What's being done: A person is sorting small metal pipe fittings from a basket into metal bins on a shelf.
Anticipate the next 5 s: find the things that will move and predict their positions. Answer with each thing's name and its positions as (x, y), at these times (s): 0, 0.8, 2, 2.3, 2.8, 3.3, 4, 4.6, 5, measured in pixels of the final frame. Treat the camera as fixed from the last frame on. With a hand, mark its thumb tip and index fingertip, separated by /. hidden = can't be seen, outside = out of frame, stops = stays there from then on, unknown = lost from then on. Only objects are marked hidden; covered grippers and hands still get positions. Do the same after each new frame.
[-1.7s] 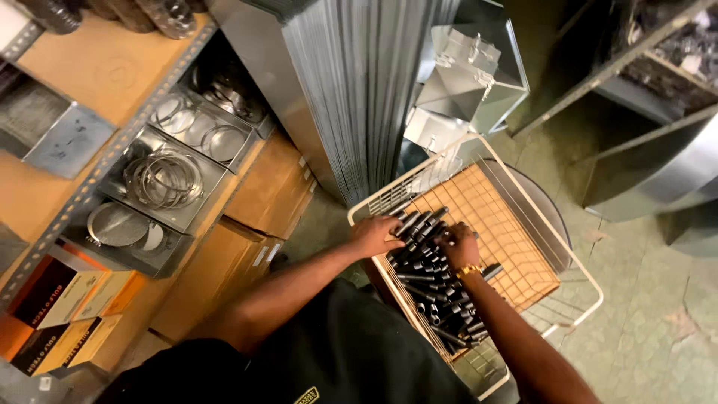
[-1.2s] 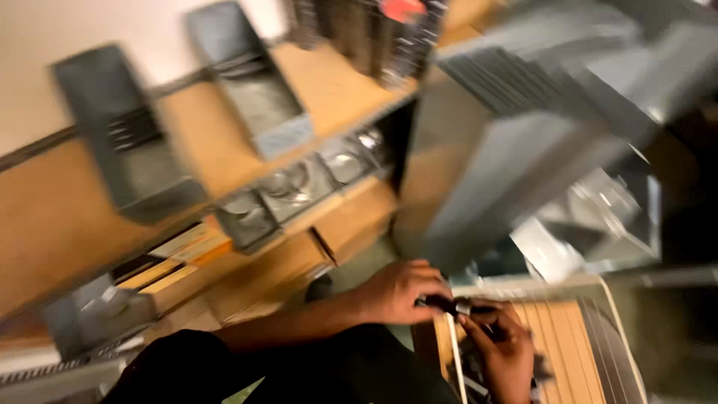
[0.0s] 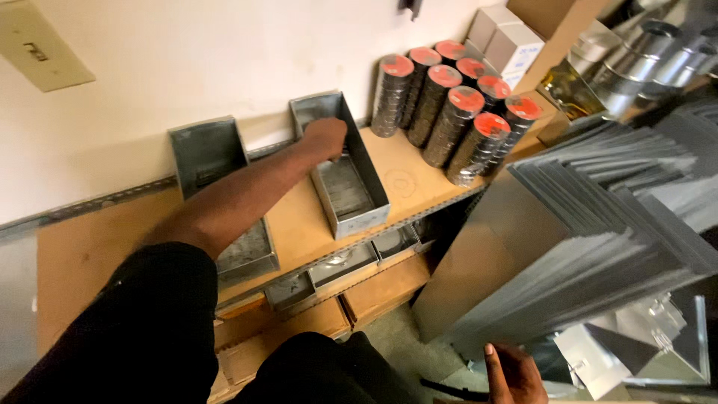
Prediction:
black threaded pipe fitting: hidden hidden hidden hidden hidden hidden outside (255, 259) (226, 199)
left hand: (332, 156)/(332, 149) (486, 349)/(486, 351) outside outside outside outside outside (263, 263)/(263, 251) (220, 207)/(212, 204)
right hand: (489, 347)/(495, 345) outside outside outside outside outside outside (499, 394)/(515, 364) (478, 358)/(485, 337)

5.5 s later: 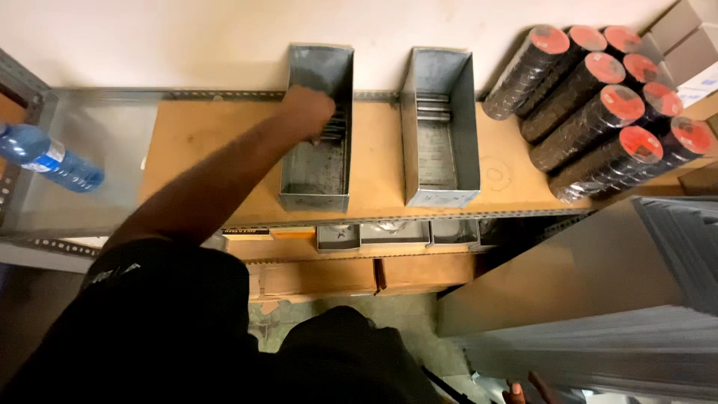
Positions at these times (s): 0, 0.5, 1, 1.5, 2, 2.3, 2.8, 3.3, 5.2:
black threaded pipe fitting: hidden hidden hidden hidden hidden hidden hidden outside (438, 120)
left hand: (315, 138)/(308, 129) (306, 117)/(312, 120) (459, 320)/(445, 305) outside outside outside outside outside (441, 157)/(433, 121)

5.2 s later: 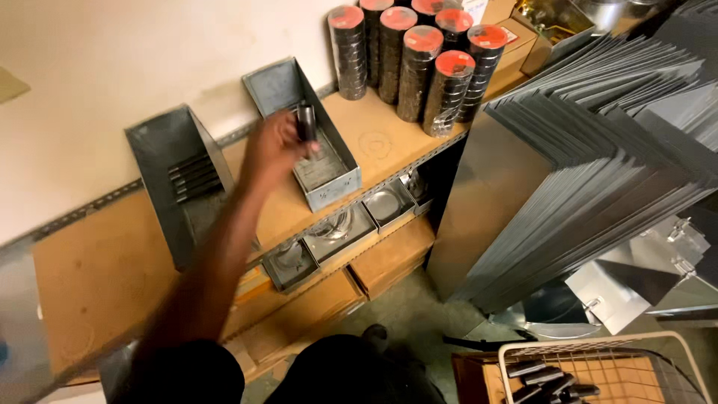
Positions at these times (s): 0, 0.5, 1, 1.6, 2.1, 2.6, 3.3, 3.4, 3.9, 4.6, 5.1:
black threaded pipe fitting: (306, 125) (309, 120) hidden hidden hidden hidden hidden hidden (291, 131) stops
black threaded pipe fitting: hidden hidden hidden hidden hidden hidden outside outside (498, 351) (312, 113) (316, 136)
left hand: (324, 154)/(302, 128) (304, 115)/(299, 123) (364, 113)/(356, 111) (517, 378)/(538, 375) (567, 386)/(563, 376) (548, 370)/(568, 378) outside outside (496, 371)/(503, 342) (315, 126)/(305, 120) (304, 131)/(307, 132)

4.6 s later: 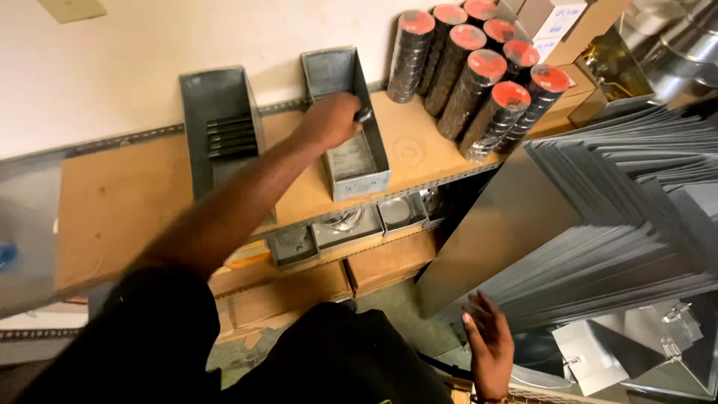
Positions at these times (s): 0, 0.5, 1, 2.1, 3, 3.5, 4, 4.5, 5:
black threaded pipe fitting: (361, 114) (356, 134) (339, 128) stops
black threaded pipe fitting: hidden hidden hidden outside (429, 299) (355, 131) hidden hidden hidden
left hand: (361, 128)/(353, 120) (346, 127)/(349, 130) (477, 321)/(461, 307) outside/(494, 367) (425, 321)/(435, 297) (335, 137)/(338, 136) (341, 134)/(332, 125) (455, 329)/(433, 326) (465, 349)/(433, 351)
right hand: (467, 319)/(480, 296) (478, 317)/(486, 304) (514, 395)/(518, 387) outside (414, 348)/(468, 322) (480, 332)/(538, 306) (523, 403)/outside outside outside

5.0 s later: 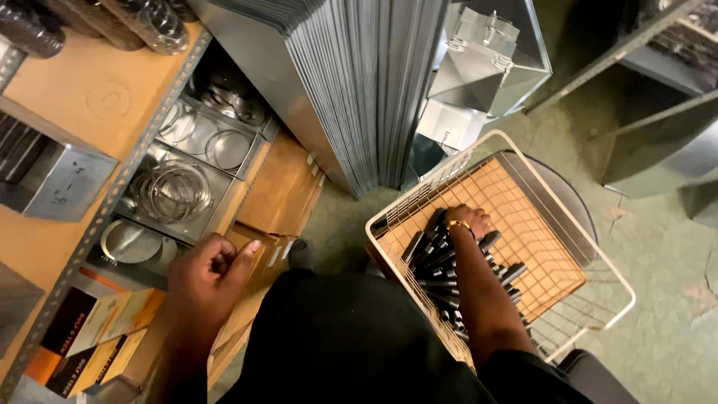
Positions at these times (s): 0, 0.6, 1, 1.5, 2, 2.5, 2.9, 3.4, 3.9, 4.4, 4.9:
black threaded pipe fitting: hidden (294, 232) (76, 298) outside outside outside hidden hidden hidden hidden hidden
left hand: (256, 247)/(226, 276) (285, 289)/(271, 233) (126, 294)/(101, 282) outside outside outside outside (399, 288)/(394, 282) (436, 248)/(447, 237) (436, 238)/(438, 247) (443, 235)/(442, 232)
right hand: (456, 206)/(471, 213) (307, 234)/(319, 239) (148, 286)/(158, 267) (137, 222)/(120, 200) (194, 190)/(195, 169) (244, 206)/(246, 184) (362, 267)/(367, 250) (456, 339)/(465, 336) (468, 342)/(474, 348) (470, 341)/(477, 346) (486, 339)/(491, 338)

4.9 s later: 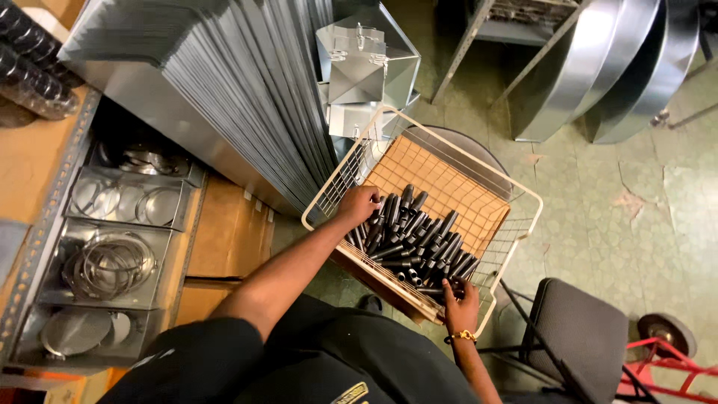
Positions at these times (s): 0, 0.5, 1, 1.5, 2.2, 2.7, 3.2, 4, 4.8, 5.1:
black threaded pipe fitting: (378, 206) (354, 246) (201, 304) outside outside outside hidden hidden hidden hidden
black threaded pipe fitting: hidden hidden hidden hidden hidden hidden hidden hidden (386, 225) (340, 264)
left hand: (381, 207)/(378, 204) (365, 255)/(352, 228) (249, 295)/(237, 277) outside outside outside (291, 299)/(283, 297) (379, 234)/(374, 241) (380, 222)/(377, 213) (328, 272)/(309, 246)
right hand: (444, 279)/(451, 279) (376, 270)/(375, 254) (286, 299)/(273, 264) (222, 278)/(204, 253) (159, 250)/(149, 228) (233, 254)/(224, 230) (373, 269)/(378, 249) (424, 278)/(436, 281) (408, 275)/(428, 253) (353, 279)/(352, 270)

